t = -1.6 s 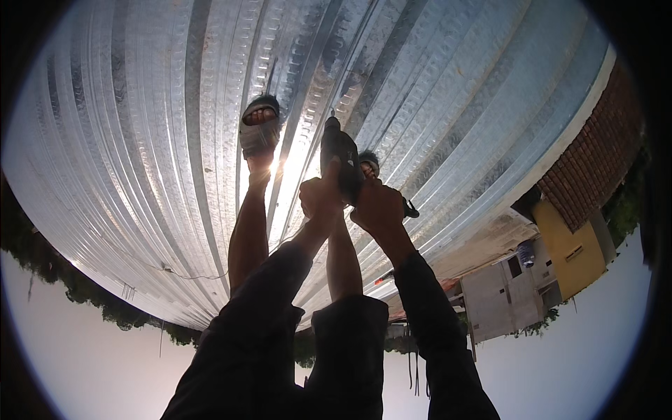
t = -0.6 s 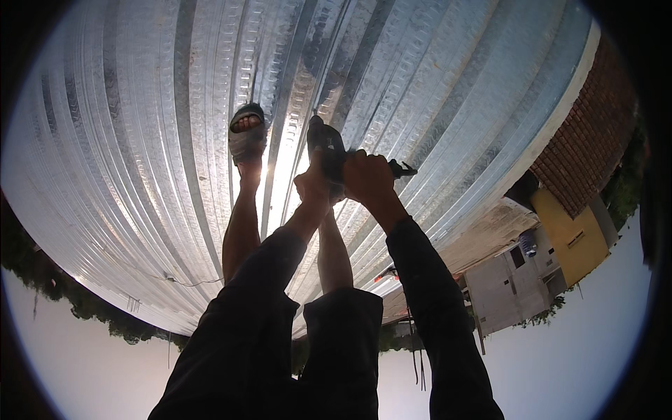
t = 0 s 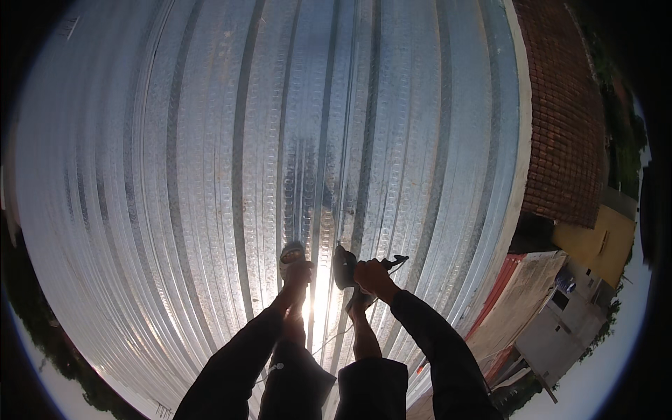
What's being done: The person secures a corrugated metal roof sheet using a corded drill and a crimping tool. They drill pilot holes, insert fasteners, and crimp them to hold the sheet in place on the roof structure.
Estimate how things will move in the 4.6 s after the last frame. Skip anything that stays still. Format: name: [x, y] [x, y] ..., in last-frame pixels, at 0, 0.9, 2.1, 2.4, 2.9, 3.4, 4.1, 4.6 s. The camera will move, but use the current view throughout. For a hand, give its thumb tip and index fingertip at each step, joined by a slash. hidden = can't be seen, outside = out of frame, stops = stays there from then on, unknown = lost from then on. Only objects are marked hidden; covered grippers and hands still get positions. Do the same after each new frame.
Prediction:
black corded drill: [345, 269] [453, 176] [439, 111] [443, 105] [438, 115] [427, 163] [400, 112] [383, 137]
handful of silver rivets: hidden [357, 123] hidden hidden [367, 93] [368, 99] hidden hidden
left hand: [309, 266]/[312, 266] [349, 105]/[362, 108] [359, 69]/[363, 74] [359, 69]/[357, 71] [365, 79]/[367, 87] [365, 88]/[371, 96] [359, 110]/[366, 125] [363, 143]/[364, 136]
right hand: [364, 279]/[366, 276] [465, 229]/[468, 221] [459, 155]/[463, 150] [474, 150]/[475, 148] [472, 158]/[468, 141] [464, 209]/[465, 204] [425, 140]/[423, 125] [407, 153]/[405, 139]

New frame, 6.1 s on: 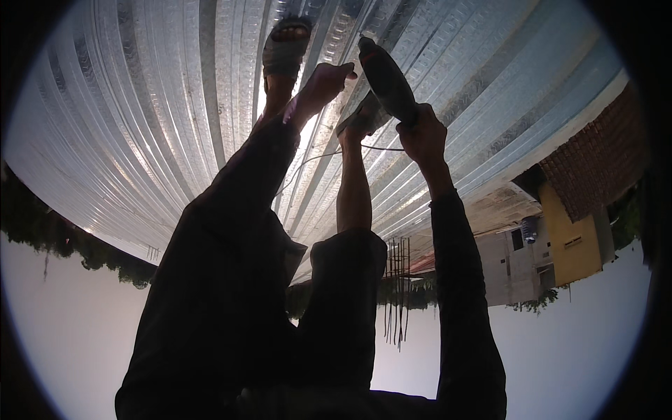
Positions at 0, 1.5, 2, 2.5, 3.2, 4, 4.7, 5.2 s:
black corded drill: [386, 82] [400, 59] [385, 46] [387, 28] [403, 30] [415, 47] [456, 192] [325, 264]
left hand: [353, 70]/[358, 75] [399, 37]/[375, 62] [393, 41]/[364, 64] [401, 34]/[361, 44] [412, 20]/[374, 40] [305, 67]/[314, 85] [334, 199]/[329, 199] [315, 192]/[301, 210]
right hand: [401, 120]/[409, 108] [409, 109]/[419, 89] [387, 94]/[401, 89] [386, 82]/[396, 84] [411, 77]/[421, 73] [432, 83]/[433, 77] [440, 207]/[438, 205] [310, 274]/[305, 272]

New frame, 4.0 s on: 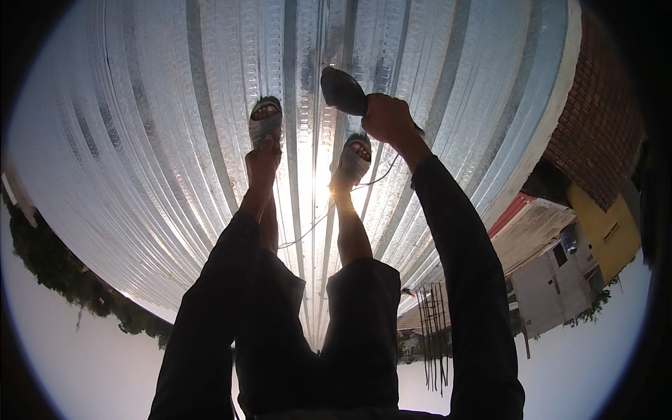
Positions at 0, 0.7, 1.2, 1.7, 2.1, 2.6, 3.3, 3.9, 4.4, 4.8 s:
black corded drill: [345, 92] [444, 213] [340, 310] [188, 367] [206, 336] [246, 320] [278, 312] [272, 307] [296, 294] [303, 297]
left hand: [268, 137]/[278, 150] [301, 237]/[301, 239] [267, 228]/[262, 243] [343, 290]/[328, 292] [354, 344]/[344, 347] [349, 343]/[344, 341] [369, 325]/[365, 318] [395, 307]/[393, 302] [411, 282]/[413, 276] [401, 288]/[411, 285]
right hand: [370, 118]/[371, 111] [433, 232]/[430, 231] [326, 321]/[322, 319] [183, 368]/[182, 369] [198, 346]/[193, 344] [239, 330]/[235, 324] [272, 320]/[267, 315] [272, 315]/[264, 310] [294, 298]/[290, 296] [303, 300]/[299, 298]

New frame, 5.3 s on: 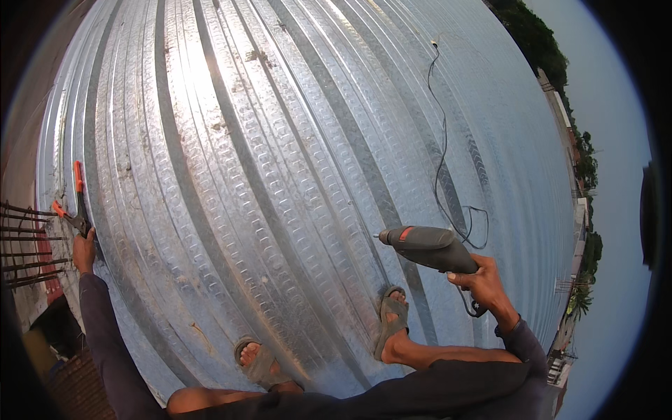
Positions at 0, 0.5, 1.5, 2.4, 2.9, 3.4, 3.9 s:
black corded drill: [432, 248] [433, 235] [431, 222] [398, 204] [395, 194] stops
hand riveter with orange handles: [79, 217] [93, 217] [222, 253] [229, 250] stops
left hand: [92, 229]/[84, 238] [104, 226]/[96, 230] [224, 282]/[211, 282] [278, 276]/[264, 273] [290, 273]/[278, 270] [287, 273]/[276, 269] [292, 274]/[281, 270]
right hand: [451, 277]/[453, 269] [451, 263]/[454, 260] [446, 238]/[449, 242] [419, 220]/[426, 214] [415, 206]/[419, 167] [412, 203]/[415, 166] [417, 211]/[414, 174]

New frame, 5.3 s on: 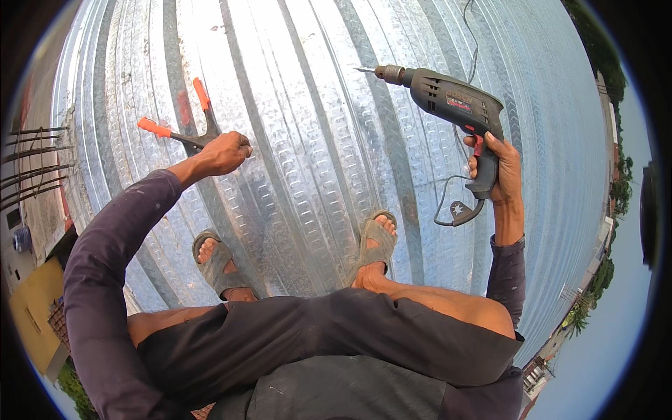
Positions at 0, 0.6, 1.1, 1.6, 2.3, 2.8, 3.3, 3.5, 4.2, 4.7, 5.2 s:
black corded drill: [454, 102] [451, 118] [448, 116] [450, 120] [450, 115] [454, 122] stops
hand riveter with orange handles: [201, 138] [201, 138] [201, 138] [201, 138] [208, 132] [384, 212] [407, 189] [402, 183] [405, 171] [398, 172] [401, 167]
handful of silver rivets: hidden hidden [304, 160] hidden hidden hidden [364, 140] [363, 136] [360, 152] [352, 139] hidden
left hand: [250, 149]/[245, 153] [311, 137]/[306, 148] [306, 139]/[315, 152] [238, 134]/[239, 143] [225, 136]/[212, 142] [406, 190]/[377, 198] [368, 133]/[364, 126] [368, 131]/[360, 123] [365, 149]/[358, 143] [357, 136]/[347, 133] [352, 124]/[346, 124]
right hand: [489, 135]/[476, 126] [471, 151]/[456, 138] [463, 145]/[448, 134] [464, 149]/[455, 148] [442, 142]/[455, 133] [409, 211]/[399, 182] [407, 210]/[403, 197] [404, 203]/[399, 193] [407, 196]/[401, 187] [399, 195]/[396, 190] [401, 191]/[397, 183]

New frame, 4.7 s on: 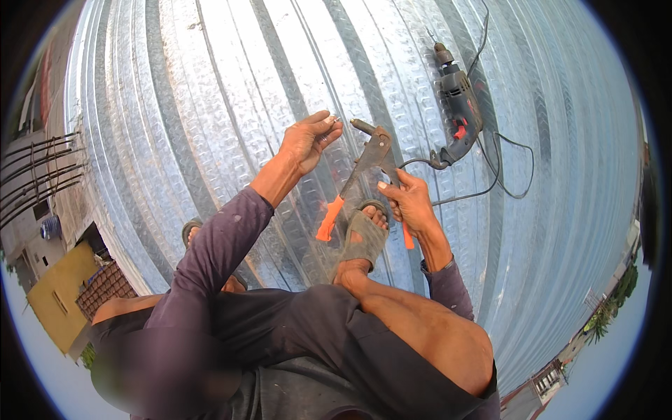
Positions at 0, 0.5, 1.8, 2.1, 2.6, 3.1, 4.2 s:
hand riveter with orange handles: [375, 159] [378, 154] [391, 148] [370, 128] [386, 125] [369, 105] [336, 88]
left hand: [332, 119]/[328, 116] [330, 106]/[329, 106] [321, 74]/[310, 85] [318, 71]/[311, 84] [318, 88]/[314, 89] [315, 101]/[321, 103] [326, 84]/[326, 80]
right hand: [379, 185]/[379, 179] [382, 181]/[381, 172] [391, 179]/[391, 174] [383, 163]/[382, 158] [395, 157]/[394, 153] [389, 124]/[392, 110] [355, 94]/[361, 93]

